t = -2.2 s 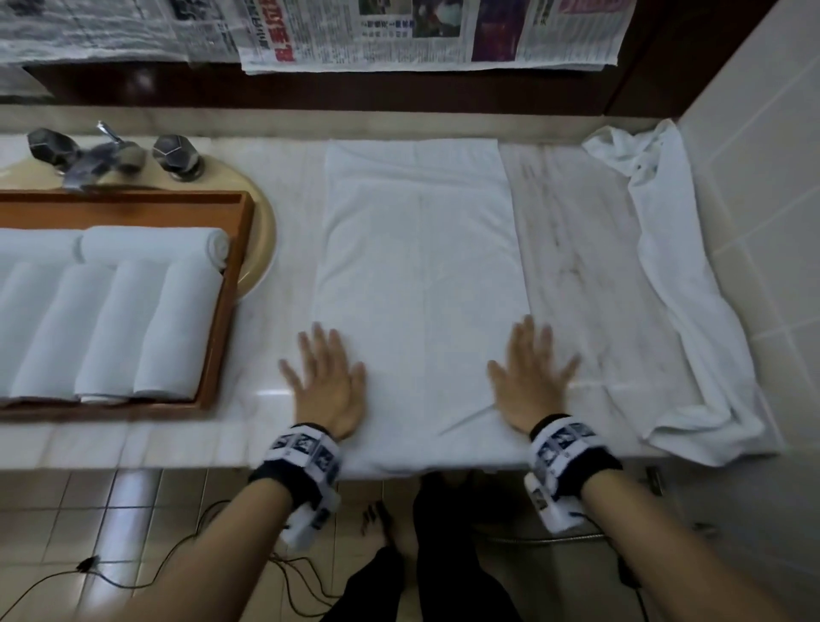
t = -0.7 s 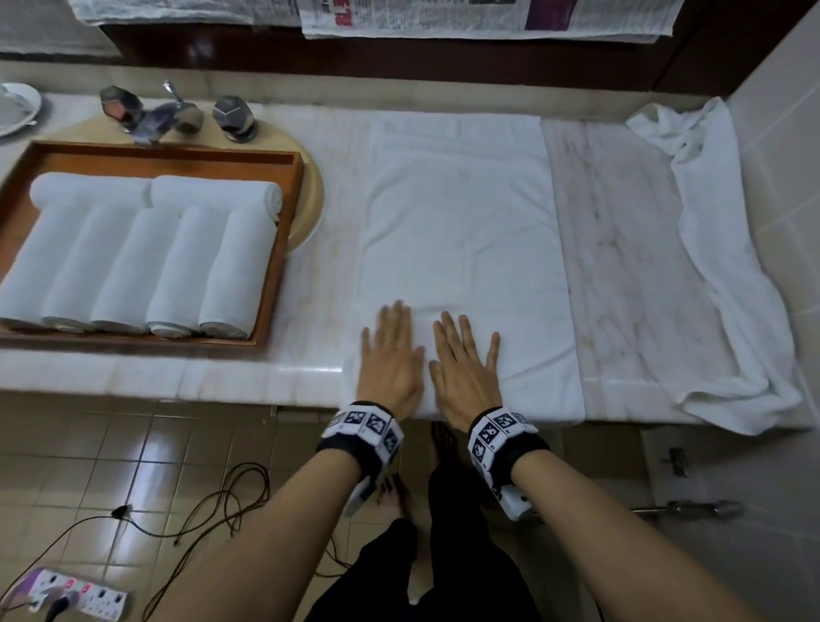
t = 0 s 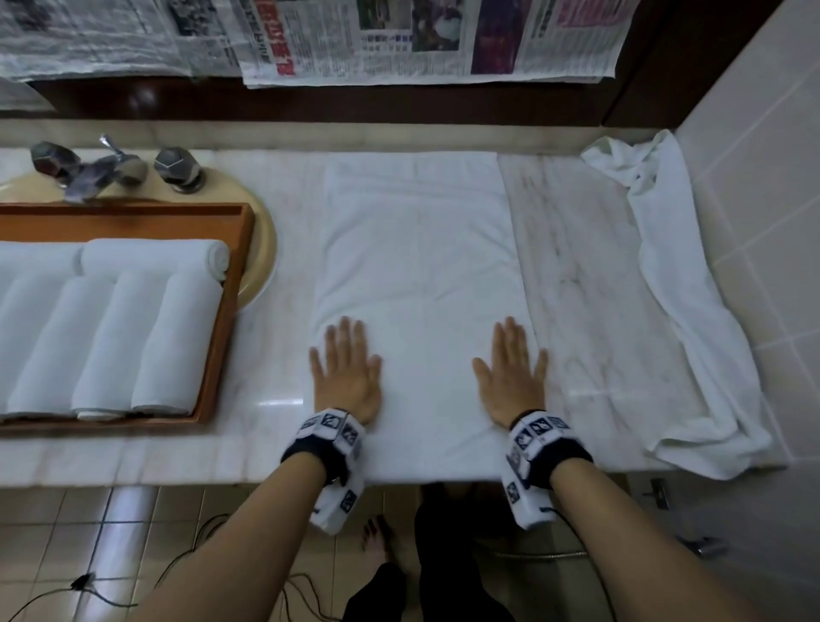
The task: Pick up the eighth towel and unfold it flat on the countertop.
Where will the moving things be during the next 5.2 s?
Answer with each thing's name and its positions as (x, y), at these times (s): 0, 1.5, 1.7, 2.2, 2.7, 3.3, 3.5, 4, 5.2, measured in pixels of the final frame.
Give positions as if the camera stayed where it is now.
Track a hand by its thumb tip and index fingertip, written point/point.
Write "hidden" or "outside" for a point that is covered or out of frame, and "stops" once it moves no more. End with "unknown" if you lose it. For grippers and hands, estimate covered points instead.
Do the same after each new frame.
white hand towel: (420, 308) (426, 309) (429, 304) (431, 294) (433, 289) (427, 298) (430, 297) (430, 311) (427, 317)
left hand: (367, 355)/(343, 327) (370, 231)/(343, 217) (420, 218)/(417, 203) (415, 190)/(411, 179) (424, 185)/(422, 174) (371, 185)/(355, 164) (431, 266)/(424, 240) (419, 329)/(411, 297) (395, 340)/(383, 310)
right hand: (486, 359)/(511, 329) (462, 241)/(492, 214) (437, 230)/(444, 202) (437, 205)/(443, 179) (437, 195)/(444, 168) (447, 200)/(465, 176) (424, 290)/(424, 255) (456, 333)/(462, 296) (448, 356)/(461, 323)

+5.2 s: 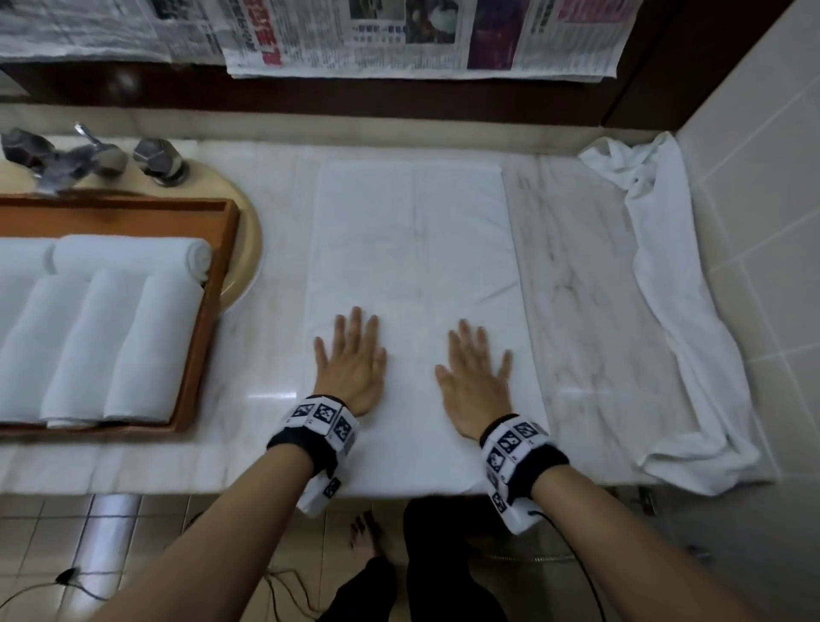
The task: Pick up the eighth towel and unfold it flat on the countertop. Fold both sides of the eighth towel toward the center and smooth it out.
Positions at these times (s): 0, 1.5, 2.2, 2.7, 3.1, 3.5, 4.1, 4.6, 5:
white hand towel: (416, 321) (399, 302) (370, 294) (365, 298) (367, 295) (365, 289) (363, 311) (360, 327) (357, 330)
left hand: (382, 343)/(371, 312) (468, 236)/(454, 254) (344, 232)/(333, 246) (324, 234)/(320, 248) (309, 232)/(310, 246) (316, 234)/(315, 251) (324, 233)/(305, 255) (394, 412)/(414, 397) (346, 458)/(370, 446)
right hand: (436, 362)/(451, 327) (421, 129)/(415, 129) (370, 124)/(373, 133) (369, 162)/(351, 164) (348, 156)/(348, 155) (330, 223)/(309, 198) (375, 244)/(376, 209) (403, 351)/(399, 319) (395, 400)/(401, 320)

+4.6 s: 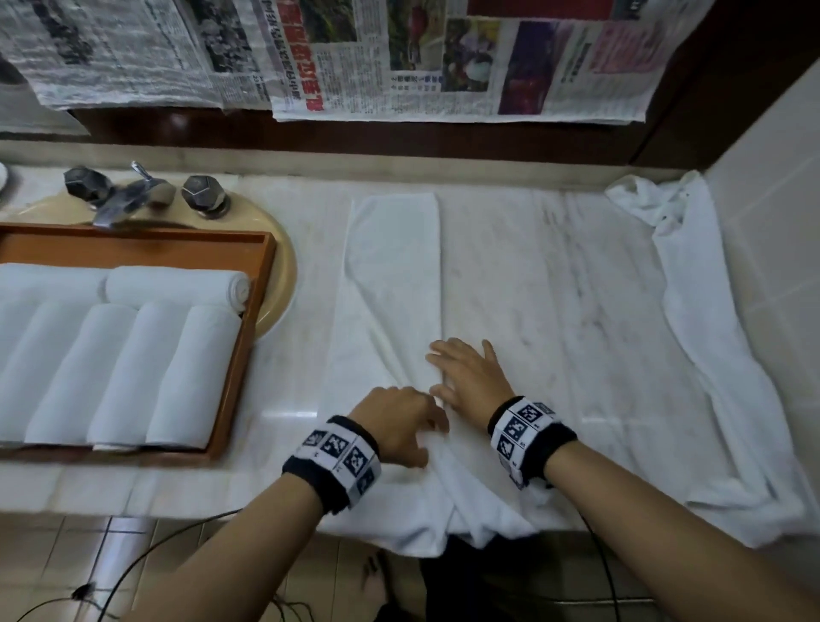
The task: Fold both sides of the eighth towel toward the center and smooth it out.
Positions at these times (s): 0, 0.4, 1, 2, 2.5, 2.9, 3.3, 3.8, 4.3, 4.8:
white hand towel: (391, 362) (388, 365) (387, 374) (383, 377) (377, 369) (379, 364) (375, 358) (390, 355) (403, 329) (401, 333)
left hand: (424, 450)/(444, 435) (375, 496)/(399, 484) (329, 525)/(337, 534) (310, 479)/(317, 487) (315, 473)/(317, 490) (318, 436)/(314, 449) (327, 384)/(300, 370) (394, 287)/(365, 272) (397, 292)/(385, 267) (398, 240)/(387, 214)
right hand: (432, 386)/(428, 353) (423, 436)/(430, 354) (424, 434)/(433, 364) (332, 409)/(327, 414) (335, 382)/(328, 387) (339, 355)/(324, 364) (373, 339)/(370, 304) (394, 328)/(409, 287) (417, 302)/(434, 268) (424, 250)/(434, 225)

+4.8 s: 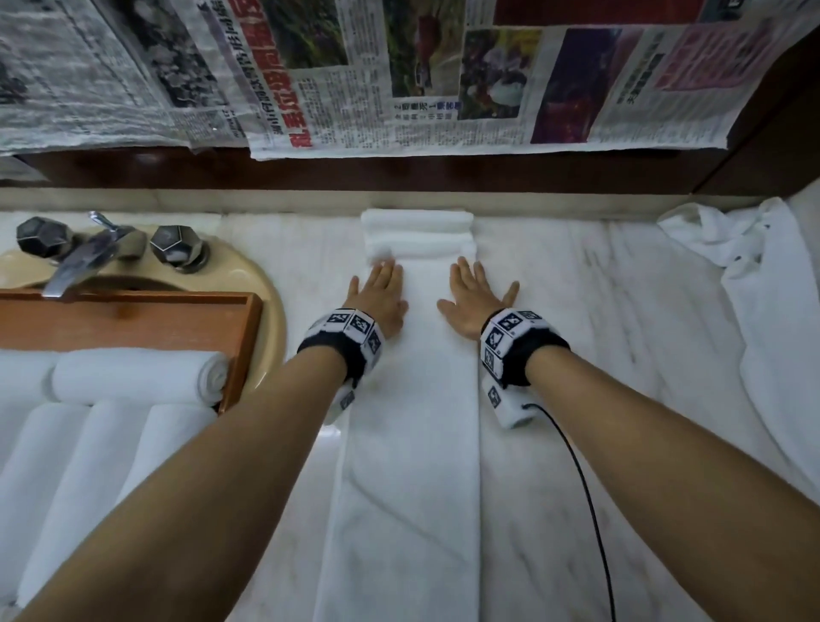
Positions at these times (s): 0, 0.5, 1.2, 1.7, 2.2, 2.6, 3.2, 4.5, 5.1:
white hand towel: (413, 410) (411, 444) (397, 465) (403, 460) (410, 430) (408, 443) (408, 462) (415, 455) (417, 457)
left hand: (406, 298)/(392, 263) (416, 454)/(407, 402) (351, 551)/(340, 490) (346, 536)/(335, 478) (392, 558)/(381, 486) (409, 604)/(400, 525) outside (350, 542)/(341, 499) (351, 517)/(339, 511)
right hand: (438, 308)/(450, 273) (426, 448)/(435, 394) (431, 551)/(454, 489) (433, 542)/(445, 479) (435, 547)/(444, 480) (427, 599)/(441, 522) outside (365, 449)/(354, 450) (374, 440)/(354, 438)

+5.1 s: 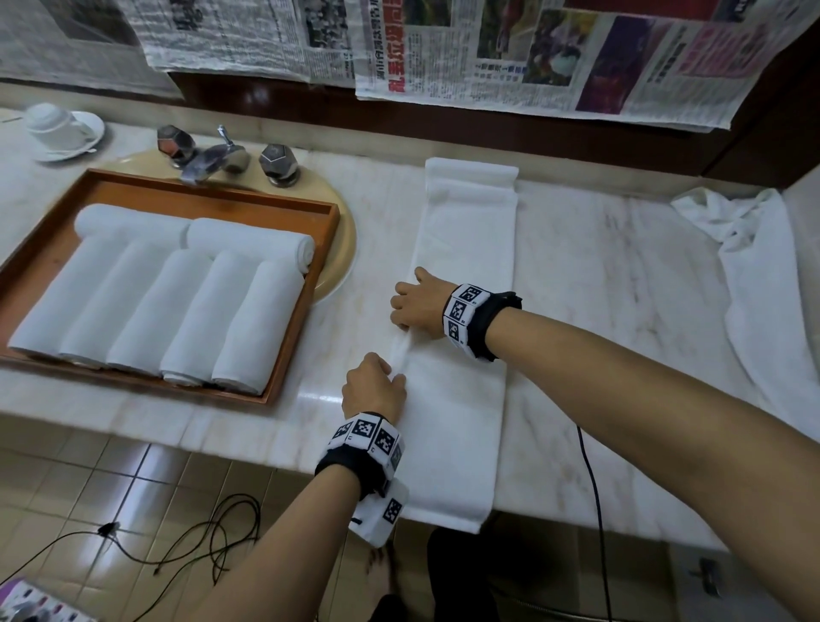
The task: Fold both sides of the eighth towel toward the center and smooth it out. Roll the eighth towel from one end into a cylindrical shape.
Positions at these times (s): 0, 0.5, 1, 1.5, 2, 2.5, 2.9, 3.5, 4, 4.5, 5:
white hand towel: (455, 336) (457, 337) (452, 335) (453, 315) (458, 323) (459, 337) (460, 336) (459, 334) (459, 335) (460, 326) (460, 326)
left hand: (398, 373)/(387, 370) (389, 367)/(385, 382) (459, 339)/(458, 303) (441, 294)/(430, 259) (437, 430)/(438, 385) (412, 486)/(398, 469) (389, 464)/(389, 458) (385, 456)/(393, 455) (384, 478)/(382, 472) (398, 434)/(398, 432) (398, 469)/(394, 461)
right hand: (423, 317)/(406, 319) (409, 311)/(403, 321) (462, 358)/(482, 322) (461, 329)/(479, 291) (446, 435)/(464, 389) (465, 496)/(469, 481) (493, 481)/(490, 476) (484, 496)/(481, 499) (486, 491)/(482, 483) (496, 453)/(491, 454) (477, 489)/(484, 488)

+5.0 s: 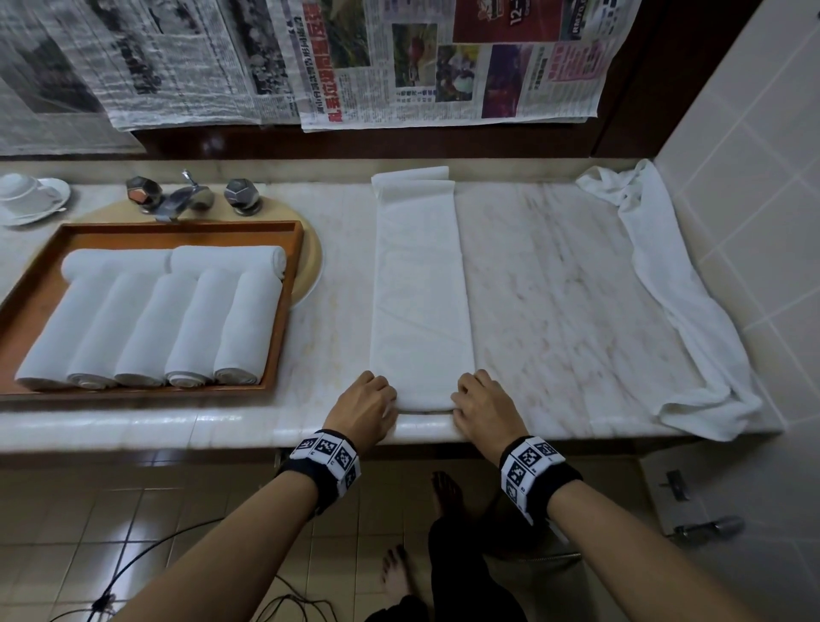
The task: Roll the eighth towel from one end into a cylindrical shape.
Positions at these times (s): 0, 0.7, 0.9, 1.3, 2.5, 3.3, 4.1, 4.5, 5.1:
left hand: (390, 426)/(386, 418) (388, 391)/(393, 388) (395, 406)/(392, 400) (394, 402)/(393, 393) (398, 404)/(401, 388) (405, 415)/(412, 396) (405, 375)/(415, 369) (402, 407)/(419, 377) (405, 394)/(422, 375)
right hand: (461, 429)/(465, 425) (466, 413)/(457, 405) (453, 424)/(453, 412) (464, 404)/(449, 392) (462, 402)/(446, 389) (456, 413)/(438, 393) (436, 416)/(431, 380) (451, 386)/(427, 366) (448, 415)/(435, 373)

